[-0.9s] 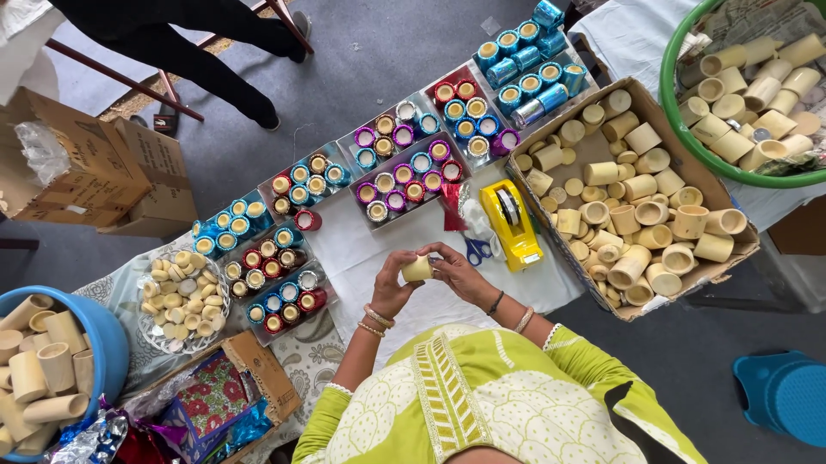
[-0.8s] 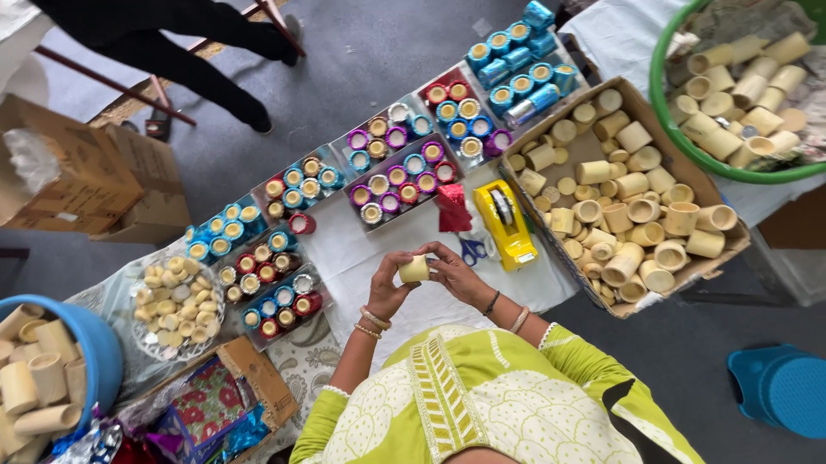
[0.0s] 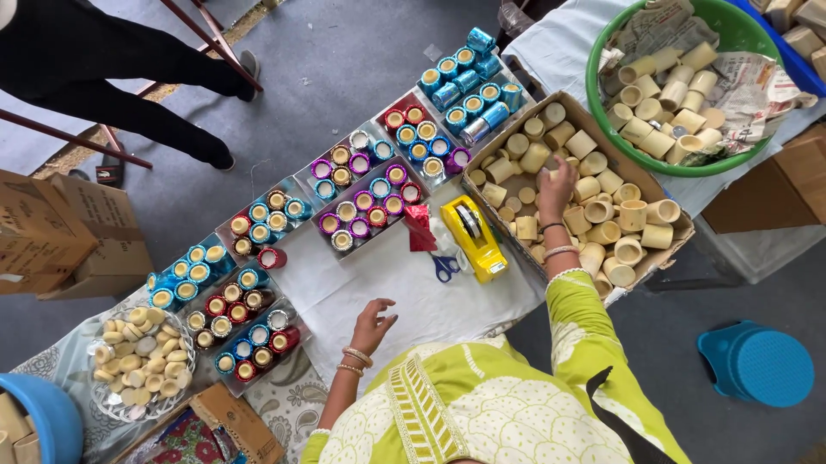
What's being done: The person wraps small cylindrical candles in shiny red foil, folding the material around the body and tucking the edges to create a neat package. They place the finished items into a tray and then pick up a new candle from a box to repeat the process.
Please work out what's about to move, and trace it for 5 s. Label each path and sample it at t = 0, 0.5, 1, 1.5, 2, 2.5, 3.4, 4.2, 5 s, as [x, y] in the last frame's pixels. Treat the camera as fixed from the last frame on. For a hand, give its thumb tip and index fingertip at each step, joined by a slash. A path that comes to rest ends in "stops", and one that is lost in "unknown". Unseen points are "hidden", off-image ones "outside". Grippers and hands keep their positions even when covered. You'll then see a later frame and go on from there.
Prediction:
cream cylindrical candle: hidden [525, 191] [384, 293] [380, 301] [388, 293] [377, 299] [379, 283] [364, 286] [368, 278]
small white cloth: [443, 237] [443, 237] [443, 237] [432, 243] [379, 297] [368, 300] [369, 266] [413, 282] [453, 277]
left hand: [397, 316]/[394, 304] [397, 309]/[396, 299] [399, 306]/[387, 284] [392, 317]/[378, 295] [392, 308]/[378, 285] [365, 310]/[357, 294] [370, 314]/[351, 307] [366, 304]/[345, 283] [327, 339]/[316, 326]
right hand: [540, 169]/[550, 157] [506, 198]/[529, 180] [424, 255]/[416, 237] [446, 248]/[439, 218] [395, 289]/[386, 280] [374, 308]/[364, 299] [379, 273]/[364, 272] [408, 285]/[405, 282] [436, 264]/[435, 251]

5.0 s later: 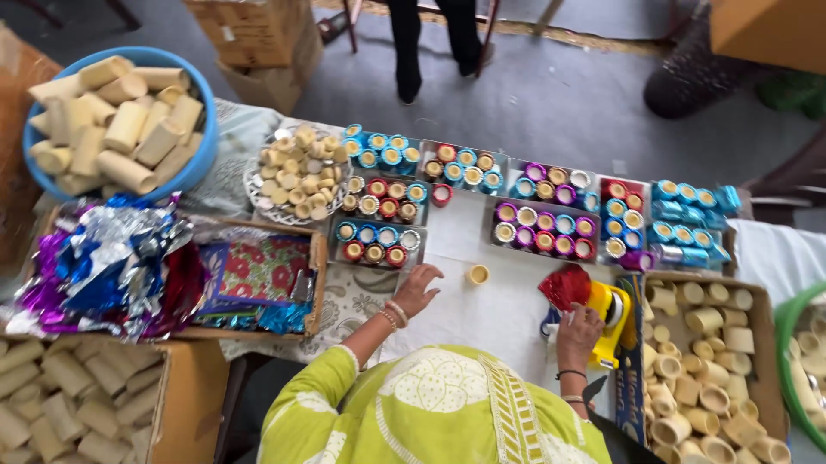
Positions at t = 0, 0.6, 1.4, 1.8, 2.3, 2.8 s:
shiny red foil sheet: [564, 286] [564, 286] [570, 279] [563, 281] [554, 272] [494, 321]
left hand: [438, 292]/[442, 276] [275, 225]/[275, 221] [405, 275]/[408, 271] [433, 292]/[437, 288] [460, 301]/[464, 285] [479, 315]/[484, 306]
right hand: [563, 314]/[571, 305] [517, 327]/[524, 335] [572, 287]/[600, 273] [569, 281]/[578, 282] [543, 292]/[547, 288] [517, 314]/[506, 312]

